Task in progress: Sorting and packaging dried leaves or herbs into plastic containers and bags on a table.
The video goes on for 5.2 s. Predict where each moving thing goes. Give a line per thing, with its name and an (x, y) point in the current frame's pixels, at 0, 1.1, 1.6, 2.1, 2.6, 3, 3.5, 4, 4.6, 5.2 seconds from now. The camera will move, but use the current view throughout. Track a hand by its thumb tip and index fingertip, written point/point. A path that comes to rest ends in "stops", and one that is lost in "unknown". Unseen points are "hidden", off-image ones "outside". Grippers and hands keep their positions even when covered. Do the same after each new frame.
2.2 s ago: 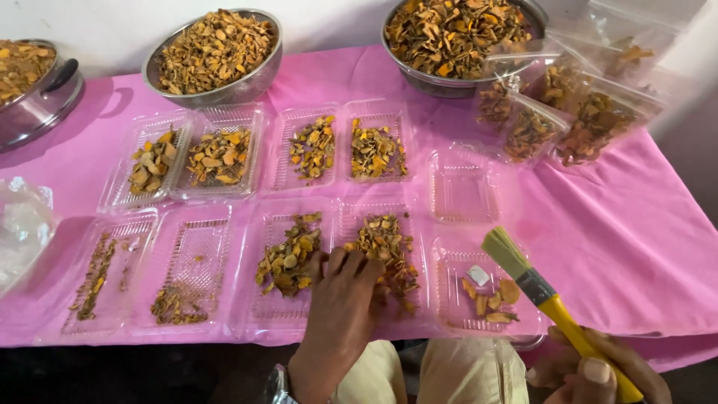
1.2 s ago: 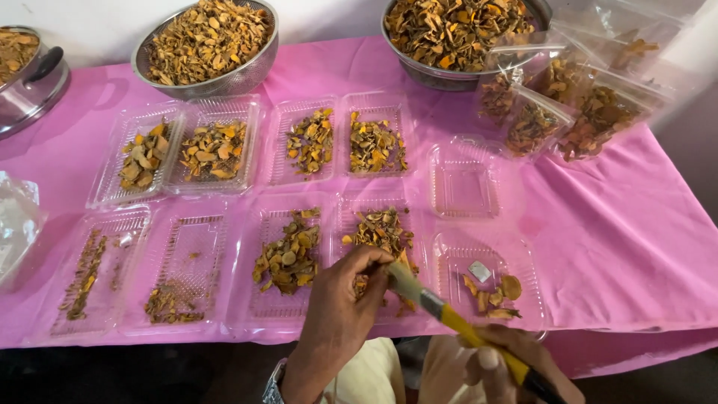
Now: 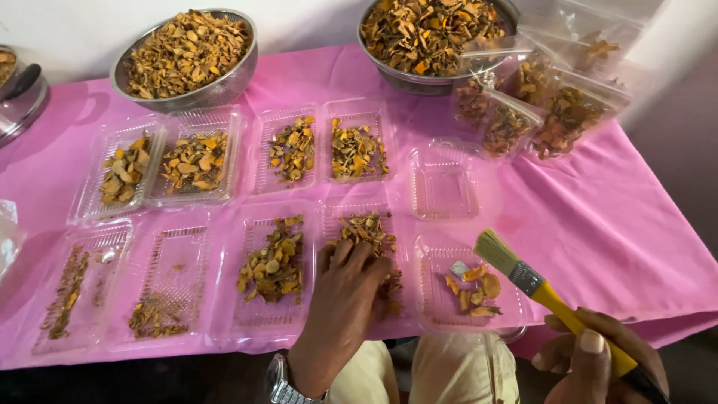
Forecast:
yellow-handled paintbrush: (563, 312) (594, 314) (538, 293) (552, 309) (549, 308) (434, 330) (510, 311) (560, 308) (533, 310) (443, 326)
left hand: (366, 288)/(389, 270) (447, 272)/(449, 269) (331, 297)/(336, 281) (343, 263)/(368, 237) (358, 257)/(361, 254) (365, 267)/(374, 260) (407, 271)/(405, 265) (343, 246)/(349, 237) (345, 274)/(352, 256) (366, 270)/(379, 259)
right hand: (596, 326)/(585, 312) (636, 342)/(618, 320) (576, 318)/(564, 296) (584, 330)/(576, 312) (575, 326)/(563, 309) (446, 346)/(440, 330) (539, 332)/(519, 316) (596, 336)/(586, 312) (564, 337)/(554, 313) (466, 342)/(451, 327)

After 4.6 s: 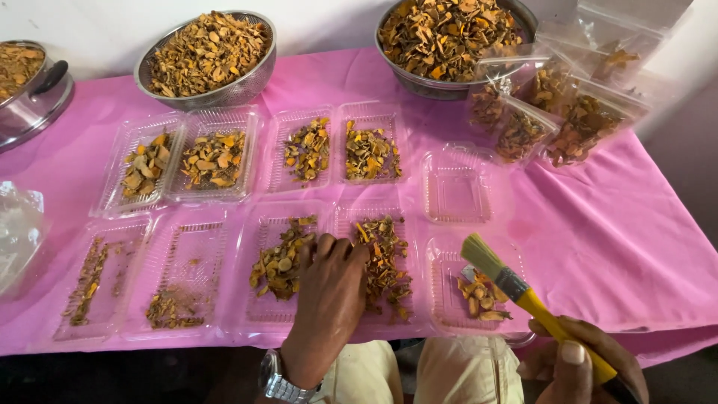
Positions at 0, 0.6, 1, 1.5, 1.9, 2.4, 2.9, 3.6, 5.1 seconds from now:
yellow-handled paintbrush: (545, 318) (454, 330) (554, 316) (572, 318) (549, 319) (537, 318) (511, 316) (576, 319) (485, 316)
left hand: (355, 276)/(363, 257) (378, 272)/(391, 261) (432, 277)/(432, 272) (371, 278)/(373, 272) (363, 297)/(376, 274) (376, 298)/(385, 277) (415, 285)/(414, 291) (357, 258)/(373, 237) (396, 266)/(405, 264)
right hand: (577, 345)/(565, 321) (478, 346)/(462, 331) (584, 336)/(567, 320) (604, 337)/(594, 319) (575, 333)/(563, 314) (564, 335)/(552, 316) (532, 336)/(524, 315) (605, 334)/(593, 318) (510, 332)/(504, 315)

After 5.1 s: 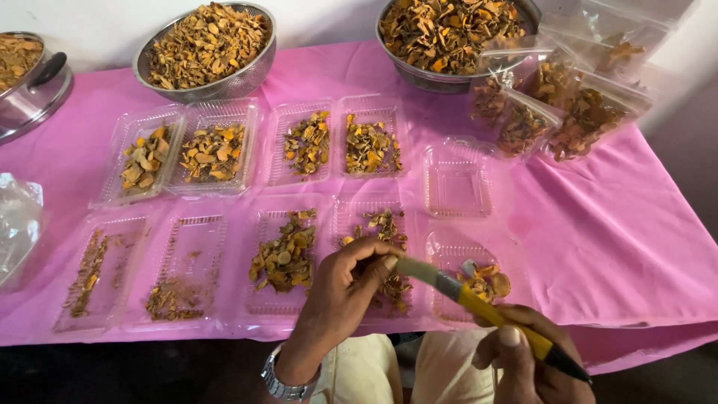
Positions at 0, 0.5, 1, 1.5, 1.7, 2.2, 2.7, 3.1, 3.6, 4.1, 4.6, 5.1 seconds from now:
yellow-handled paintbrush: (485, 311) (596, 326) (580, 319) (569, 316) (562, 315) (504, 309) (594, 319) (573, 308) (553, 309) (497, 317) (468, 314) (576, 320)
orange dried turmeric slice: hidden hidden hidden hidden hidden hidden hidden (351, 248) (362, 243) (384, 244) (391, 245) (435, 255)
thin dried turmeric sliver: hidden hidden hidden hidden (377, 235) (415, 266) hidden hidden hidden hidden hidden hidden
left hand: (396, 260)/(405, 259) (465, 269)/(462, 270) (365, 251)/(372, 239) (361, 253)/(366, 243) (371, 251)/(369, 248) (403, 283)/(408, 282) (431, 260)/(438, 254) (338, 252)/(346, 236) (356, 256)/(354, 249) (389, 258)/(392, 253) (389, 271)/(397, 257) (440, 261)/(441, 255)
right hand: (510, 327)/(504, 309) (630, 341)/(616, 327) (612, 328)/(596, 318) (599, 321)/(584, 314) (589, 326)/(576, 315) (524, 332)/(511, 311) (622, 340)/(611, 319) (601, 326)/(591, 310) (580, 327)/(571, 308) (517, 341)/(513, 316) (487, 339)/(480, 312) (614, 333)/(590, 320)

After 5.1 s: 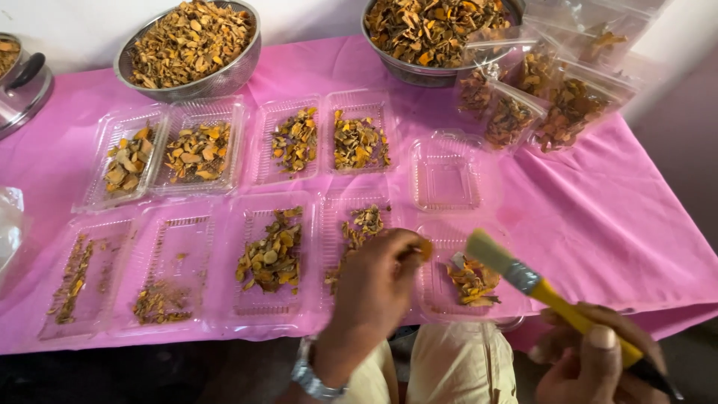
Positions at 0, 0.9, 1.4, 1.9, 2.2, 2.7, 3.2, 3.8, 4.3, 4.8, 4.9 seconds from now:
yellow-handled paintbrush: (564, 310) (579, 308) (533, 307) (493, 308) (588, 304) (575, 297) (572, 303) (527, 309) (488, 314) (607, 330) (614, 335)
orange dried turmeric slice: (425, 249) (476, 274) stops
left hand: (430, 255)/(431, 249) (365, 258)/(369, 245) (371, 252)/(372, 254) (399, 268)/(399, 265) (468, 270)/(463, 266) (331, 254)/(340, 246) (346, 274)/(363, 249) (373, 257)/(378, 248) (395, 266)/(399, 255) (455, 264)/(456, 255) (418, 271)/(422, 262)
right hand: (601, 321)/(578, 310) (618, 318)/(597, 306) (561, 316)/(545, 300) (518, 319)/(508, 302) (623, 323)/(607, 301) (613, 312)/(595, 297) (606, 314)/(590, 300) (556, 326)/(542, 305) (515, 328)/(502, 311) (642, 351)/(625, 326) (652, 360)/(635, 332)

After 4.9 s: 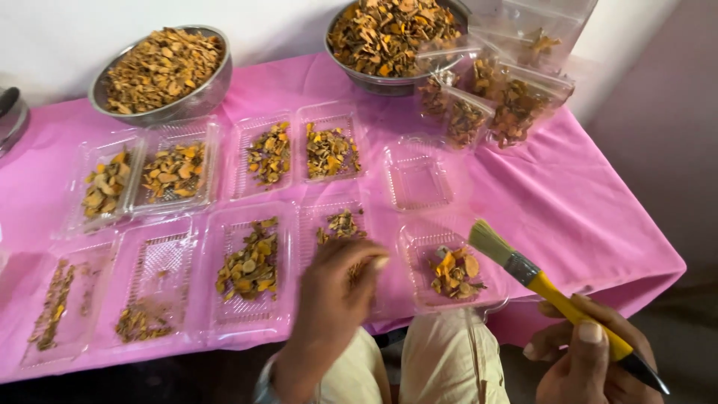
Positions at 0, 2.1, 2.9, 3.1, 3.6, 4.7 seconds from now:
yellow-handled paintbrush: (561, 303) hidden (553, 333) (564, 286) (524, 263) (397, 258)

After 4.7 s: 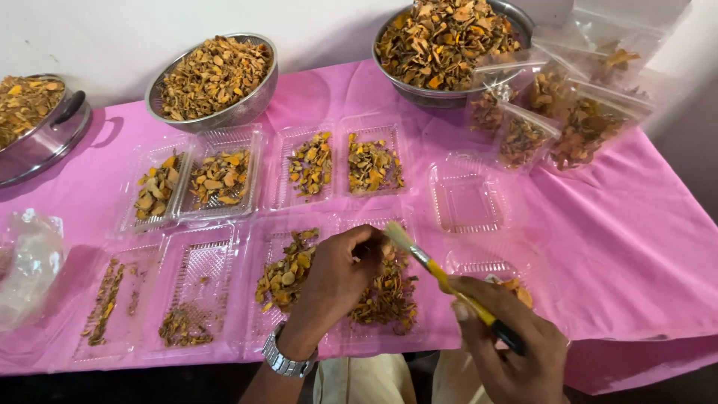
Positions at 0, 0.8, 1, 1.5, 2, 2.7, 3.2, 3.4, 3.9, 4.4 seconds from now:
yellow-handled paintbrush: (453, 287) (639, 311) (620, 310) (583, 312) (572, 315) (439, 331) (496, 322) (604, 315) (589, 316) (580, 324)
small dried turmeric piece: hidden hidden hidden hidden hidden (374, 272) (402, 275) (480, 277) hidden hidden
left hand: (383, 250)/(397, 246) (436, 253)/(446, 246) (384, 286)/(401, 264) (378, 272)/(389, 263) (364, 295)/(368, 272) (373, 280)/(383, 265) (394, 275)/(395, 270) (462, 273)/(468, 275) (370, 320)/(388, 284) (380, 282)/(381, 273)
right hand: (461, 310)/(462, 284) (682, 319)/(649, 300) (661, 320)/(632, 301) (615, 312)/(597, 302) (602, 315)/(583, 305) (450, 341)/(446, 324) (513, 335)/(505, 311) (640, 327)/(615, 310) (628, 329)/(607, 311) (611, 334)/(599, 320)

